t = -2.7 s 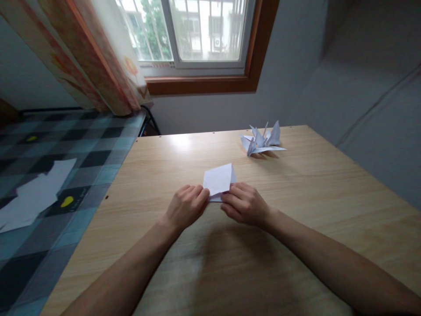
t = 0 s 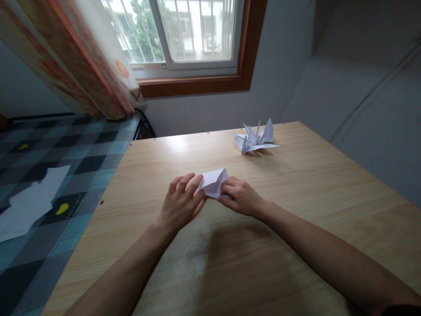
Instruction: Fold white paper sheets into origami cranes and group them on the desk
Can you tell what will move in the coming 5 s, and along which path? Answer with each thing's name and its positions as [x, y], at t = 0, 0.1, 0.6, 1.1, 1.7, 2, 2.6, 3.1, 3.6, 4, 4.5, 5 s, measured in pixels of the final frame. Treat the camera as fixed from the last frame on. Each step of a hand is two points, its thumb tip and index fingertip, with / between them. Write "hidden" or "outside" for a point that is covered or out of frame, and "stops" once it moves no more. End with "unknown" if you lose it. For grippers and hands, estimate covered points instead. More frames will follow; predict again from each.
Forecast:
left hand: [205, 195]/[202, 194] [205, 195]/[203, 194] [203, 190]/[205, 179] [208, 194]/[195, 163] [210, 209]/[205, 175] [209, 213]/[222, 191] [206, 185]/[194, 186] [207, 189]/[202, 190] [205, 185]/[199, 188] [207, 177]/[215, 158] [208, 173]/[205, 158] [209, 177]/[208, 182]
right hand: [218, 199]/[222, 200] [215, 207]/[221, 201] [218, 194]/[219, 196] [218, 200]/[214, 196] [218, 205]/[212, 190] [215, 208]/[206, 197] [218, 198]/[221, 199] [220, 198]/[224, 200] [219, 195]/[222, 199] [221, 193]/[217, 189] [218, 195]/[217, 196] [217, 198]/[214, 196]

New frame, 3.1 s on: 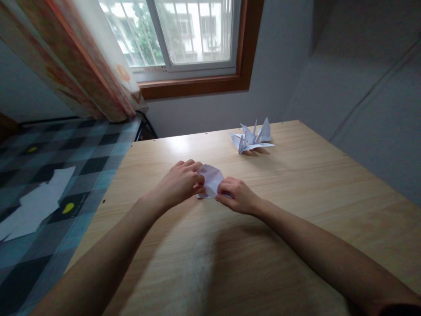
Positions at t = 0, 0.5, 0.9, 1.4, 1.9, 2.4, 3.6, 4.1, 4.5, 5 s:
left hand: [204, 188]/[199, 189] [202, 184]/[197, 187] [204, 177]/[212, 158] [205, 172]/[202, 158] [206, 176]/[205, 181] [197, 161]/[199, 167] [213, 197]/[213, 189] [204, 201]/[215, 195] [214, 202]/[214, 199] [207, 197]/[215, 188]
right hand: [217, 196]/[221, 199] [216, 194]/[219, 198] [218, 192]/[214, 188] [215, 194]/[215, 194] [214, 197]/[211, 195] [214, 206]/[210, 201] [218, 195]/[209, 195] [224, 187]/[221, 196] [224, 187]/[223, 197] [223, 179]/[225, 186]

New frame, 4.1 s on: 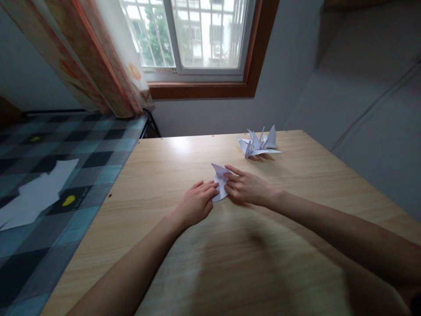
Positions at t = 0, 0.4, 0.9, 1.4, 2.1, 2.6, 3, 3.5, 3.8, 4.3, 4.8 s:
partly folded white origami paper: [220, 182] [222, 182] [223, 183] [222, 184] [221, 192] [220, 192] [221, 191] [219, 191] [221, 192] [223, 197] [221, 199]
left hand: [209, 201]/[220, 196] [220, 203]/[219, 200] [212, 198]/[221, 189] [220, 203]/[219, 202] [213, 195]/[218, 196] [213, 199]/[218, 197] [219, 208]/[217, 198] [222, 218]/[217, 199] [222, 221]/[218, 197] [220, 213]/[222, 196] [211, 190]/[212, 184]
right hand: [231, 189]/[227, 197] [231, 189]/[229, 198] [230, 181]/[231, 188] [229, 179]/[224, 164] [230, 191]/[220, 189] [221, 215]/[219, 190] [228, 233]/[220, 209] [217, 202]/[215, 177] [228, 210]/[223, 183] [232, 199]/[229, 191] [230, 190]/[232, 196]

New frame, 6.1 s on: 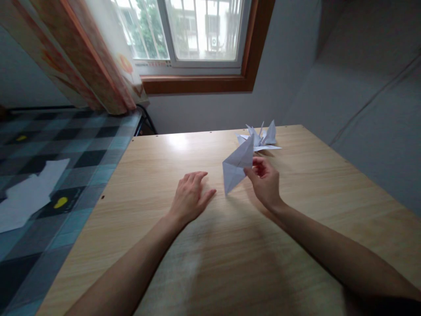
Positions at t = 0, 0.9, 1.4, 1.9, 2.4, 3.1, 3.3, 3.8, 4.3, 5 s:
partly folded white origami paper: [237, 165] [220, 198] [219, 195] [219, 195] [219, 198] [219, 194] stops
left hand: [213, 189]/[208, 175] [214, 195]/[214, 196] [210, 192]/[207, 185] [205, 192]/[209, 184] [213, 197]/[207, 198] [221, 207]/[220, 193] [222, 208]/[219, 192] [218, 209]/[214, 199] [218, 203]/[215, 201] [208, 201]/[216, 201]
right hand: [244, 168]/[248, 161] [230, 192]/[225, 191] [229, 190]/[225, 185] [230, 189]/[226, 189] [225, 199]/[225, 196] [227, 195]/[223, 194] [224, 202]/[219, 199] [227, 204]/[235, 204] [223, 202]/[229, 205] [226, 201]/[225, 205]

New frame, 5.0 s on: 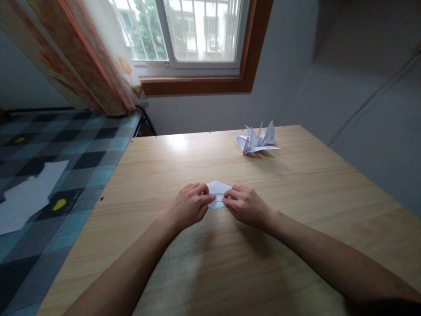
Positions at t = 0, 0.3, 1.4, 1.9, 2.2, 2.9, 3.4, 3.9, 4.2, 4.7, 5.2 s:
left hand: [207, 201]/[215, 201] [211, 203]/[216, 202] [217, 208]/[220, 201] [219, 207]/[218, 200] [222, 212]/[218, 200] [220, 208]/[216, 200] [219, 205]/[218, 197] [208, 195]/[212, 192] [212, 195]/[210, 198] [206, 189]/[207, 187] [221, 211]/[223, 202]
right hand: [225, 202]/[224, 206] [226, 196]/[218, 193] [222, 195]/[219, 194] [230, 204]/[222, 203] [227, 204]/[224, 203] [226, 202]/[224, 200] [226, 197]/[225, 195] [222, 203]/[218, 195] [222, 195]/[226, 196] [223, 188]/[232, 198] [225, 189]/[228, 189]

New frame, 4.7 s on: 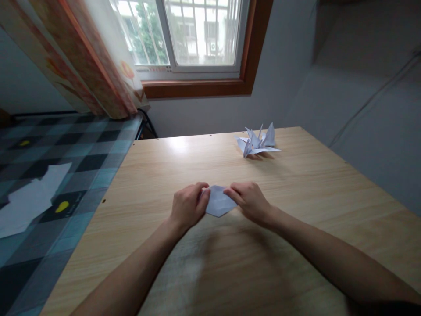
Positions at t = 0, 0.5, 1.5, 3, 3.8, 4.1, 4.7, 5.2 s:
partly folded white origami paper: [219, 200] [225, 198] [220, 191] [221, 194] [221, 196] [218, 196] [220, 194] [219, 191]
left hand: [207, 191]/[209, 189] [222, 213]/[225, 204] [215, 199]/[216, 197] [215, 202]/[218, 200] [211, 193]/[208, 193] [217, 191]/[205, 191] [220, 194]/[208, 191] [218, 192]/[207, 186]
right hand: [224, 190]/[233, 200] [227, 191]/[229, 190] [224, 196]/[225, 199] [227, 191]/[220, 194] [221, 192]/[224, 193] [217, 193]/[224, 183] [220, 189]/[228, 184] [216, 195]/[225, 187]

